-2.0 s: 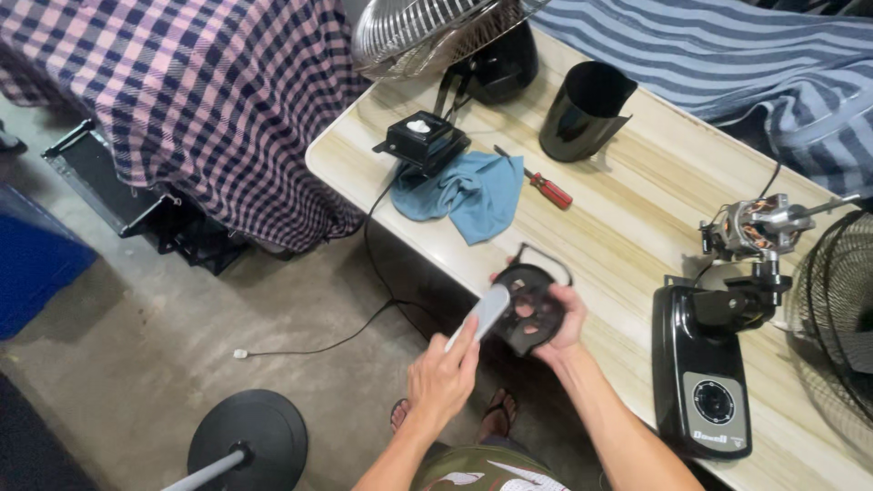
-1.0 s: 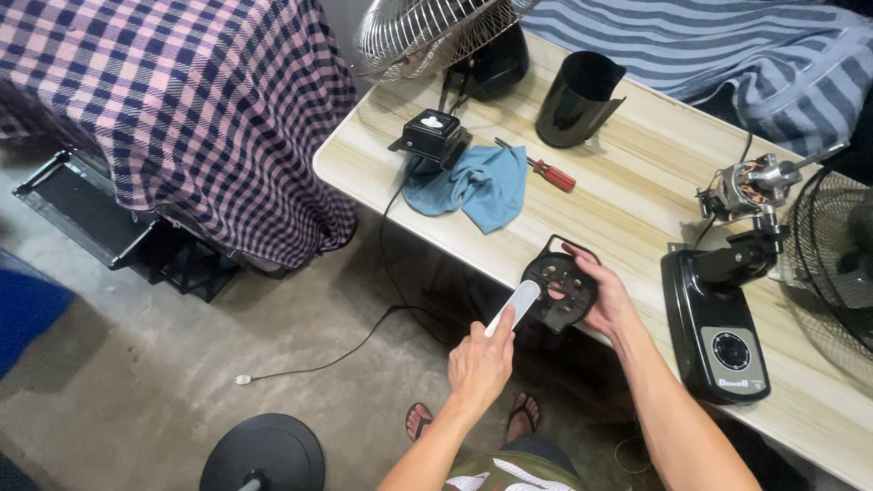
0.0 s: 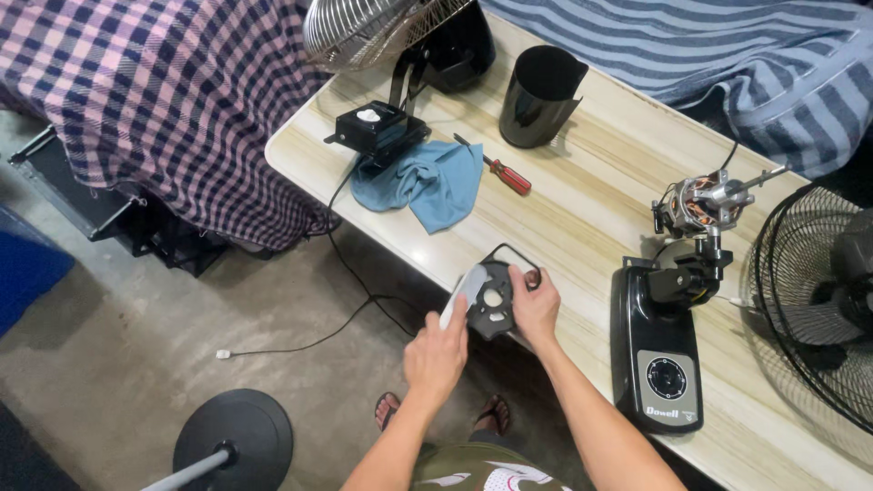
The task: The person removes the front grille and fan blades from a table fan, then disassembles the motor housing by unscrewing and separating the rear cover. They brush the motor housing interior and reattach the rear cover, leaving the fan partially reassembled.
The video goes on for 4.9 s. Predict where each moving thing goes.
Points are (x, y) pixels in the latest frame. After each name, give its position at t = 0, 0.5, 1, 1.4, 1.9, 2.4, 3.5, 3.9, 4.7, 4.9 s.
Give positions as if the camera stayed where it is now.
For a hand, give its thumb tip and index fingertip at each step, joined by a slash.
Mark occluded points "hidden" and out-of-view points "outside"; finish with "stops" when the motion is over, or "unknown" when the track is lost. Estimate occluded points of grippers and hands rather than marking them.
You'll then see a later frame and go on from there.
white-handled cleaning brush: (461, 297) (447, 325) (458, 311) (458, 329) (490, 294) (496, 344) (505, 317) (508, 311) (467, 308) (471, 295)
round black cover plate with handle: (494, 297) (500, 304) (505, 284) (512, 297) (508, 299) (518, 299) (495, 292) (499, 284) (509, 293) (508, 287)
left hand: (463, 329)/(461, 297) (449, 353)/(444, 321) (457, 346)/(456, 315) (462, 348)/(461, 316) (481, 334)/(478, 306) (487, 360)/(487, 330) (483, 357)/(486, 329) (479, 351)/(484, 324) (456, 323)/(465, 299) (454, 323)/(464, 299)
right hand: (513, 270)/(525, 287) (521, 268)/(520, 274) (533, 268)/(505, 234) (549, 274)/(510, 245) (558, 257)/(493, 247) (581, 261)/(508, 239) (567, 253)/(491, 232) (574, 254)/(499, 231) (560, 243)/(491, 238) (554, 239)/(490, 239)

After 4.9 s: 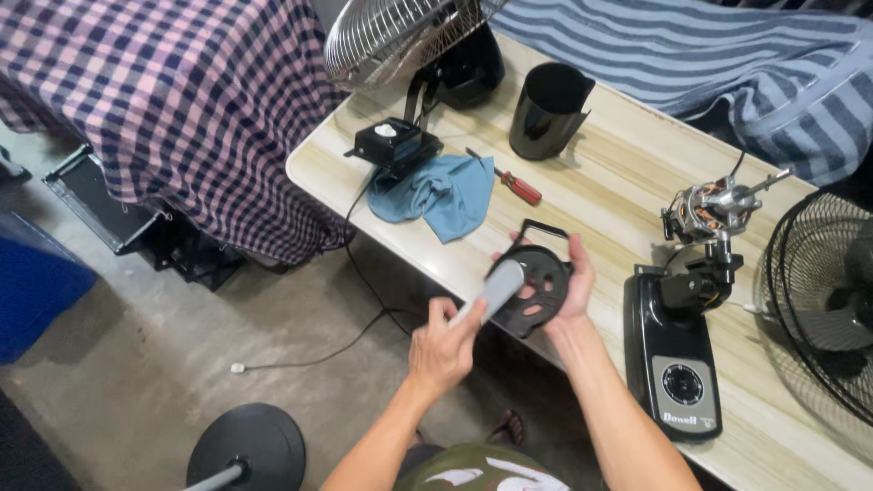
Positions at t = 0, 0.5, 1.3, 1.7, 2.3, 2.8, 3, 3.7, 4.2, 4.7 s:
white-handled cleaning brush: (490, 296) (481, 284) (492, 279) (496, 280) (509, 320) (524, 322) (489, 288) (512, 326) (533, 381) (518, 320)
round black cover plate with handle: (527, 288) (518, 298) (520, 292) (527, 294) (552, 299) (548, 282) (540, 285) (555, 287) (543, 266) (538, 268)
left hand: (473, 323)/(484, 299) (467, 322)/(481, 297) (490, 313)/(484, 287) (496, 323)/(491, 297) (505, 346)/(509, 318) (513, 357)/(510, 330) (490, 320)/(483, 293) (511, 358)/(507, 327) (520, 401)/(518, 376) (508, 347)/(509, 322)
right hand: (571, 240)/(507, 241) (560, 229)/(493, 256) (569, 242)/(494, 240) (579, 243)/(506, 241) (606, 246)/(516, 247) (616, 257)/(546, 225) (606, 251)/(535, 229) (619, 254)/(538, 228) (622, 233)/(540, 199) (604, 241)/(523, 214)

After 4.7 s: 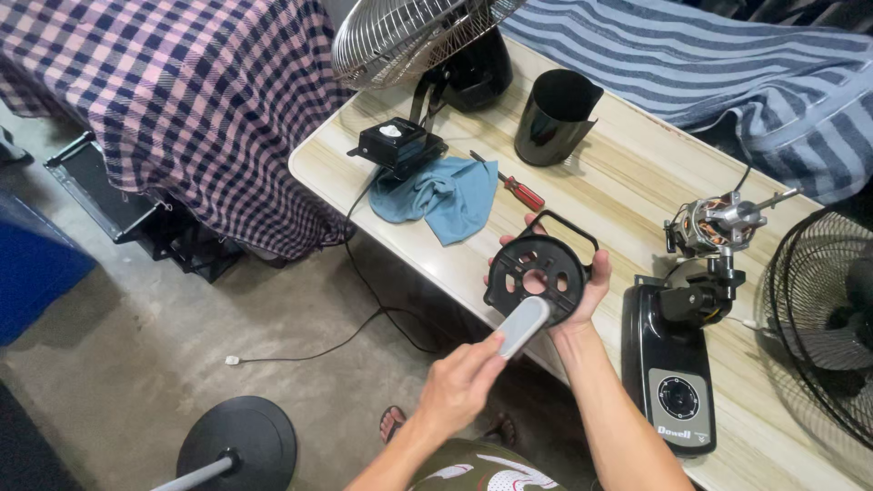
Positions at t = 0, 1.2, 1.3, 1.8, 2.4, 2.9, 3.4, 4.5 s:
white-handled cleaning brush: (514, 331) (484, 291) (497, 302) (527, 329) (476, 296) (480, 315) (468, 289) (526, 275)
round black cover plate with handle: (536, 280) (525, 298) (543, 293) (535, 305) (528, 293) (538, 295) (547, 302) (573, 340)
left hand: (503, 358)/(505, 332) (476, 322)/(478, 299) (485, 333)/(486, 309) (508, 346)/(510, 328) (469, 324)/(472, 310) (483, 333)/(478, 303) (466, 312)/(461, 283) (563, 324)/(558, 306)
right hand: (604, 255)/(523, 225) (591, 263)/(526, 247) (601, 267)/(537, 244) (597, 271)/(527, 253) (574, 258)/(551, 273) (596, 267)/(557, 276) (603, 282)/(586, 288) (603, 316)/(596, 311)

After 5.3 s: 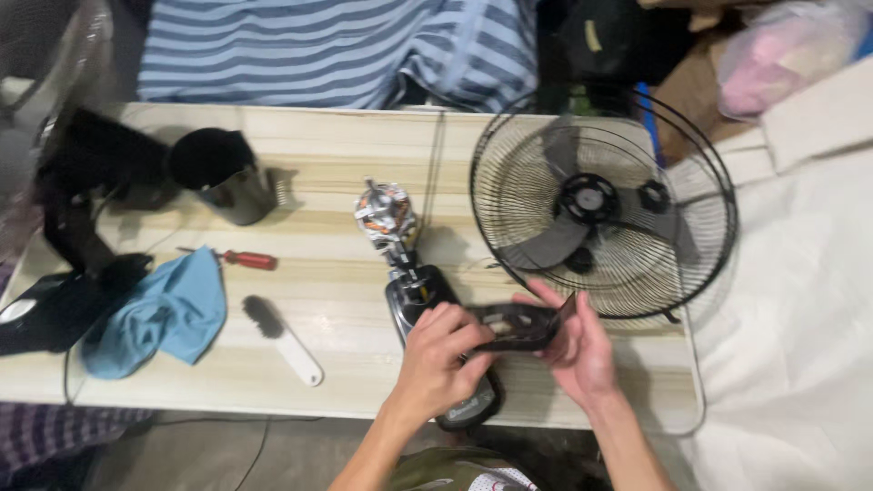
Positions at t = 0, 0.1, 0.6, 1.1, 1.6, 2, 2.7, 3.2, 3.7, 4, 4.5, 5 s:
round black cover plate with handle: (516, 326) (542, 296) (556, 248) stops
black cylindrical motor housing: (224, 175) (224, 175) (224, 175) (224, 175) (235, 193) (282, 233) (334, 258) (337, 256) (332, 254) (323, 253) (341, 258) (364, 279)
left hand: (484, 355)/(491, 337) (525, 333)/(533, 315) (576, 285)/(576, 263) (338, 262)/(336, 256) (234, 233)/(223, 221) (256, 279)/(255, 269) (254, 256)/(265, 253) (248, 257)/(245, 246) (249, 273)/(245, 249) (247, 276)/(244, 251) (241, 273)/(242, 252) (254, 271)/(276, 272)
right hand: (586, 295)/(531, 288) (623, 299)/(574, 292) (600, 323)/(574, 323) (462, 304)/(451, 324) (375, 310)/(368, 323) (345, 247)/(323, 258) (349, 228)/(338, 231) (337, 220)/(355, 218) (322, 219)/(354, 209) (304, 233)/(342, 207) (363, 220)/(341, 229) (370, 232)/(352, 235)

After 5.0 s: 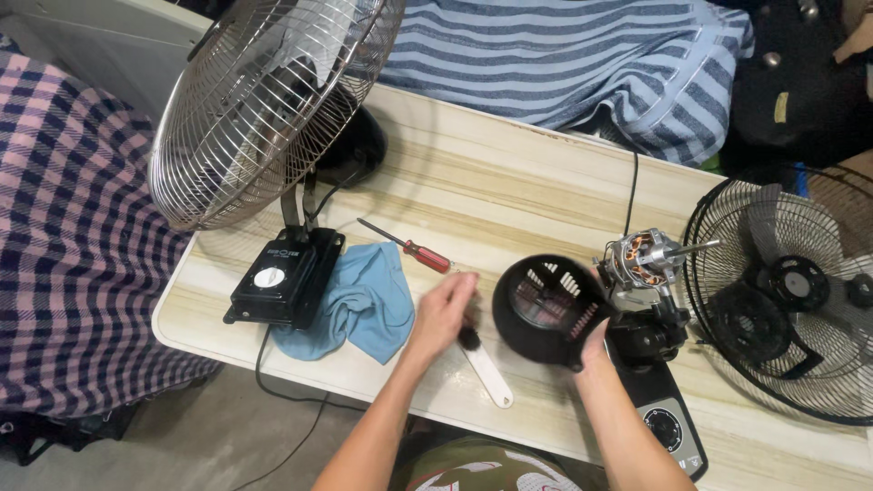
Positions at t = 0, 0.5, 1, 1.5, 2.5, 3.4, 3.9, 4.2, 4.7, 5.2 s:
black cylindrical motor housing: (550, 310) (523, 302) (564, 312) (552, 280) (598, 284) (619, 289) (608, 290) (605, 290) (655, 271) (769, 274)
black fan base with motor: (644, 348) (644, 348) (644, 348) (637, 351) (621, 375) (612, 383) (615, 387) (616, 385) (619, 378) (675, 382)
left hand: (469, 281)/(477, 283) (475, 260)/(517, 262) (491, 268)/(523, 262) (487, 267)/(509, 270) (528, 261)/(549, 270) (538, 274)/(574, 279) (534, 276)/(576, 289) (528, 283)/(575, 292) (604, 316)/(561, 271) (724, 322)/(671, 228)
right hand: (592, 269)/(559, 263) (585, 277)/(562, 268) (678, 290)/(657, 285) (632, 306)/(670, 296) (676, 313)/(690, 300) (694, 304)/(690, 290) (622, 333)/(645, 286) (619, 328)/(645, 281) (661, 292)/(653, 282) (707, 276)/(655, 276)

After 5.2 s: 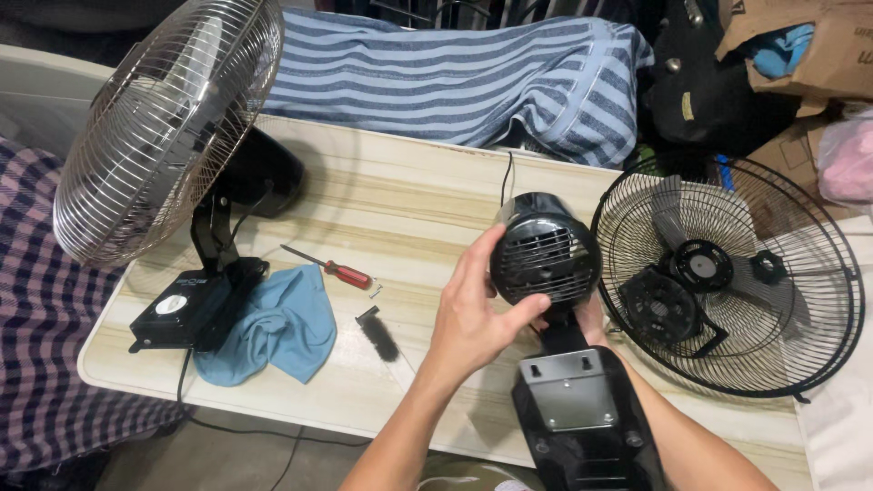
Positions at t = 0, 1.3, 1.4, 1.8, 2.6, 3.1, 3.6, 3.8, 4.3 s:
black cylindrical motor housing: (543, 254) (544, 283) (556, 280) (566, 291) (550, 298) stops
black fan base with motor: (573, 371) (565, 389) (564, 391) (579, 397) (571, 392) stops
left hand: (546, 304)/(497, 223) (558, 336)/(510, 240) (565, 336)/(519, 239) (578, 350)/(525, 247) (566, 353)/(506, 253) (571, 349)/(506, 258) (569, 355)/(508, 259) stops
right hand: (585, 266)/(542, 271) (563, 310)/(540, 308) (578, 314)/(551, 312) (581, 317)/(555, 318) (584, 305)/(542, 307) stops

